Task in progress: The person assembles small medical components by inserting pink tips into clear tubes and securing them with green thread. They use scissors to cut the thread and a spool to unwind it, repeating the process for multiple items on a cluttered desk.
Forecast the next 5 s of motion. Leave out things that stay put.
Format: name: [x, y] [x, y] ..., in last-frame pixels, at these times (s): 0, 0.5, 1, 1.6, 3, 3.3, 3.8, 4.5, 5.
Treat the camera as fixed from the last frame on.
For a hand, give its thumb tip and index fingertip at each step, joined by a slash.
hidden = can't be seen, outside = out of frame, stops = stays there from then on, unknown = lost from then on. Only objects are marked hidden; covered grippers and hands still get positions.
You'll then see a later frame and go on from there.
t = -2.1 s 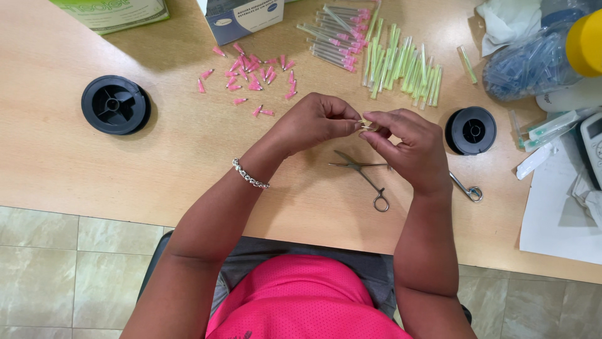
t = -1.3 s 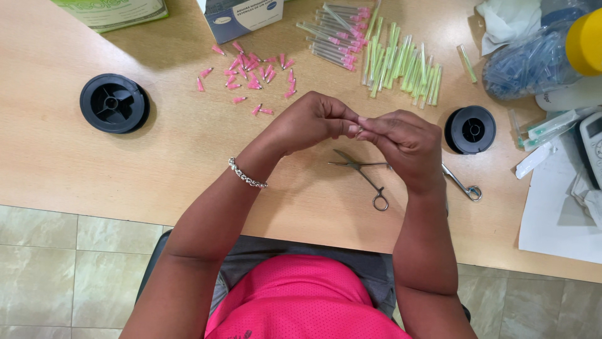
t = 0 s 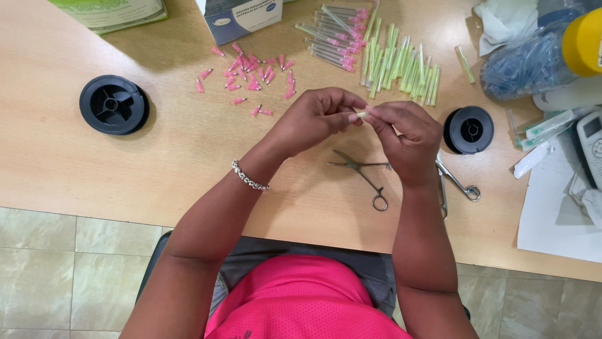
clear tube with green thread: [364, 115] [359, 103] [453, 69] [447, 80] stops
needle with pink hub: hidden hidden hidden hidden [363, 120] [333, 127] stops
clear needle cap: hidden hidden hidden hidden [320, 91] [328, 109] [321, 109] [308, 109] [308, 109]
black spool of green thread: [468, 130] [468, 130] [468, 130] [468, 130] [468, 130] [468, 130] [481, 107] [393, 114] [400, 112]
left hand: [355, 119]/[365, 105] [351, 106]/[354, 88] [350, 102]/[349, 97] [317, 44]/[316, 48] [319, 91]/[319, 88] [324, 112]/[322, 104] [348, 113]/[345, 94] [358, 123]/[371, 113] [356, 123]/[365, 83]
right hand: [365, 112]/[370, 110] [362, 106]/[366, 100] [466, 89]/[470, 83] [453, 94]/[453, 90] [365, 123]/[368, 116] [366, 126]/[372, 112] [440, 126]/[509, 76] [357, 138]/[429, 91] [363, 124]/[445, 89]

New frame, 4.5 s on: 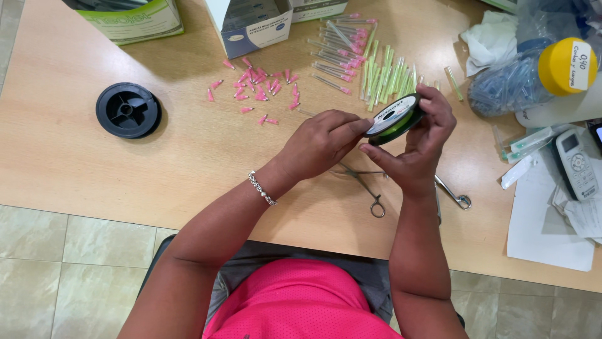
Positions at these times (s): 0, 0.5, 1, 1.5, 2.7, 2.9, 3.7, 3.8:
black spool of green thread: [395, 119] [402, 117] [392, 117] [415, 116] [535, 108] [556, 124] [470, 137] [488, 145]
length of green thread: hidden hidden hidden [366, 113] [300, 72] [274, 77] [336, 126] hidden
left hand: [359, 131]/[371, 121] [357, 131]/[366, 94] [362, 129]/[360, 108] [347, 107]/[350, 106] [191, 38]/[179, 7] [124, 40]/[107, 12] [245, 97]/[241, 92] [293, 120]/[292, 119]
right hand: [359, 144]/[424, 102] [364, 132]/[438, 101] [371, 140]/[411, 114] [406, 132]/[440, 112] [538, 120]/[515, 109] [568, 135]/[546, 108] [485, 131]/[511, 139] [477, 128]/[492, 125]

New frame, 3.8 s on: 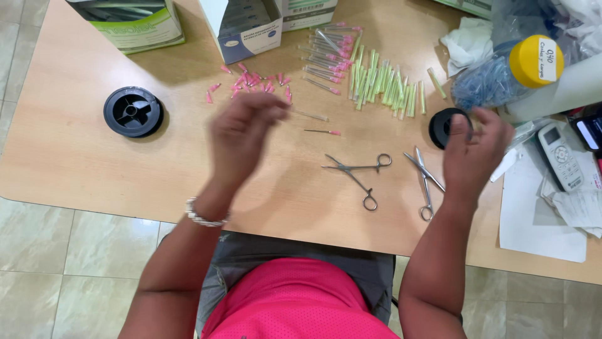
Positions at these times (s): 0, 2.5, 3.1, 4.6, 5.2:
steel scissors: [423, 172] [423, 172] [423, 172] [424, 185] [425, 188]
length of green thread: hidden [199, 80] [198, 85] [378, 140] [381, 140]
left hand: [282, 108]/[281, 107] [28, 59]/[29, 61] unknown
right hand: [457, 118]/[470, 116] [426, 106]/[423, 108] [415, 108]/[413, 110] [434, 215]/[445, 189] [434, 217]/[436, 205]

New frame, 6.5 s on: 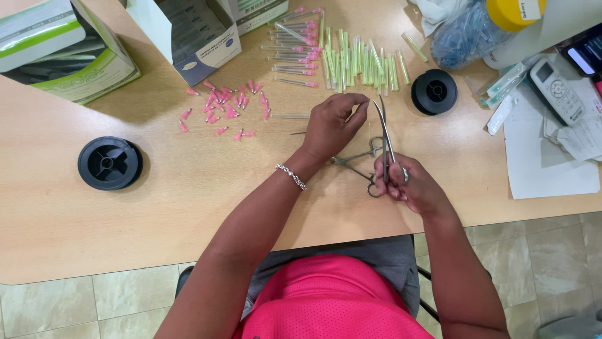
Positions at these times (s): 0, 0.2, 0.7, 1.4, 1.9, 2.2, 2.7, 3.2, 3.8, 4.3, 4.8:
needle with pink hub: [298, 133] [298, 133] [298, 133] [298, 133] [298, 133] [304, 125] [313, 114] [321, 103] [308, 98] stops
steel scissors: [387, 141] [387, 133] [429, 148] [433, 137] [424, 132] stops
length of green thread: [372, 102] [371, 102] hidden hidden [337, 102] [339, 109] [361, 113] [351, 109] [333, 111] [328, 114] [325, 112]
left hand: [366, 104]/[367, 102] [367, 104]/[368, 102] [373, 97]/[375, 95] [375, 119]/[375, 111] [333, 100]/[332, 94] [337, 113]/[335, 108] [322, 128]/[319, 120] [320, 105]/[321, 102] [290, 84]/[293, 84] stops
right hand: [395, 164]/[377, 172] [383, 153]/[380, 162] [437, 170]/[440, 159] [442, 147]/[444, 131] [339, 103]/[339, 98] [334, 116]/[335, 100] [377, 84]/[380, 83] [370, 89]/[371, 86] [341, 111]/[343, 109] [338, 114]/[336, 116] [331, 112]/[328, 113]

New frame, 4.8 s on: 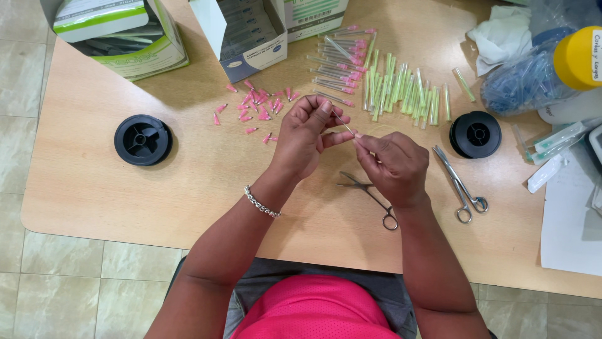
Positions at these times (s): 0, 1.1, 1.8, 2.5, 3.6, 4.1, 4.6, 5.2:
needle with pink hub: [343, 123] [343, 121] [341, 120] [363, 153] [361, 162] [361, 162] [358, 164] [360, 159]
length of green thread: [356, 136] [356, 133] [334, 158] [377, 133] [366, 178] [385, 127] [364, 130] [382, 130]
left hand: [327, 103]/[328, 105] [323, 101]/[324, 102] [329, 105]/[329, 105] [366, 148]/[367, 144] stops
right hand: [362, 137]/[358, 138] [353, 143]/[376, 121] [354, 140]/[372, 131] [479, 104]/[472, 108] [363, 140]/[369, 134] [452, 103]/[455, 104] [362, 137]/[365, 132] [424, 108]/[430, 106]

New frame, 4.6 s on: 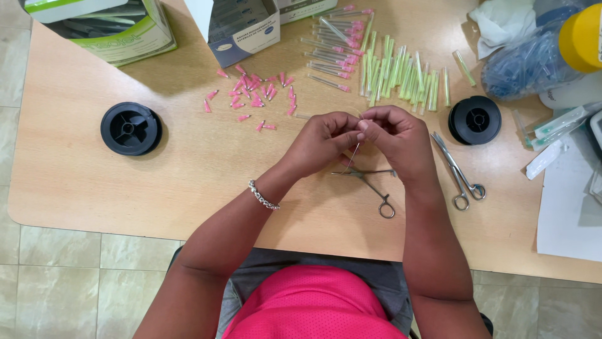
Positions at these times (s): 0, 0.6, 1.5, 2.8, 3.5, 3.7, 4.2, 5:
needle with pink hub: [356, 151] [358, 145] [358, 145] [350, 106] [359, 101] [359, 100] [357, 91] [352, 90]
steel forceps: [368, 177] [368, 177] [368, 177] [368, 177] [358, 193] [362, 191] [364, 184] [341, 127]
length of green thread: [361, 115] [380, 115] [377, 117] [313, 83] [316, 84] [316, 84] [313, 81] [304, 80]
left hand: [363, 135]/[365, 130] [363, 133]/[365, 129] [362, 133]/[366, 129] [332, 97]/[333, 95] [336, 101]/[332, 95] [336, 100]/[333, 94] [332, 93]/[328, 92] [330, 91]/[326, 89]
right hand: [359, 122]/[363, 117] [424, 91]/[431, 89] [379, 107]/[404, 92] [391, 161]/[398, 128] [386, 215]/[387, 187] [386, 212]/[383, 189] [366, 216]/[381, 191] [323, 161]/[333, 160]

